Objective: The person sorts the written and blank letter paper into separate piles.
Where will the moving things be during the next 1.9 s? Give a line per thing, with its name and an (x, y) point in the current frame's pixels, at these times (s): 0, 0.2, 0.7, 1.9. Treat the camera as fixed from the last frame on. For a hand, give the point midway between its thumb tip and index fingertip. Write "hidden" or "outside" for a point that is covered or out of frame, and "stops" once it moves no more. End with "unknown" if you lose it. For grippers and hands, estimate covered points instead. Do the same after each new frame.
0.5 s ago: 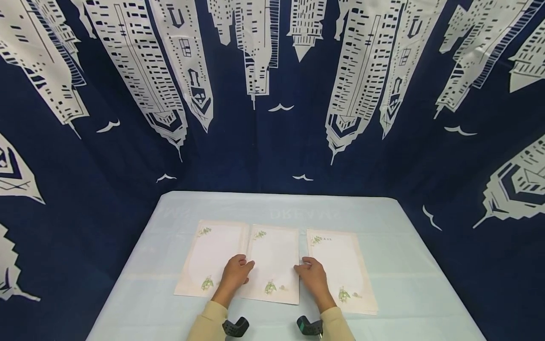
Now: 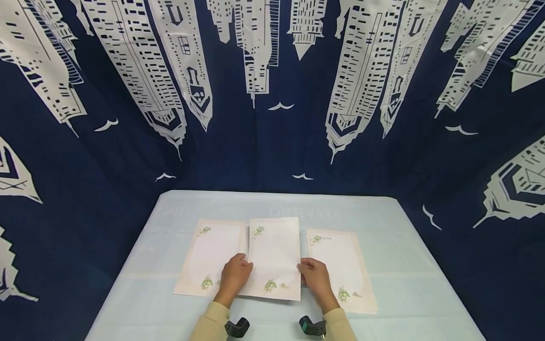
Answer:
blank floral letter paper: (272, 258) (274, 257) (257, 258) (217, 258)
left hand: (254, 260) (252, 260) (235, 258) (194, 259)
right hand: (304, 264) (306, 264) (288, 261) (249, 258)

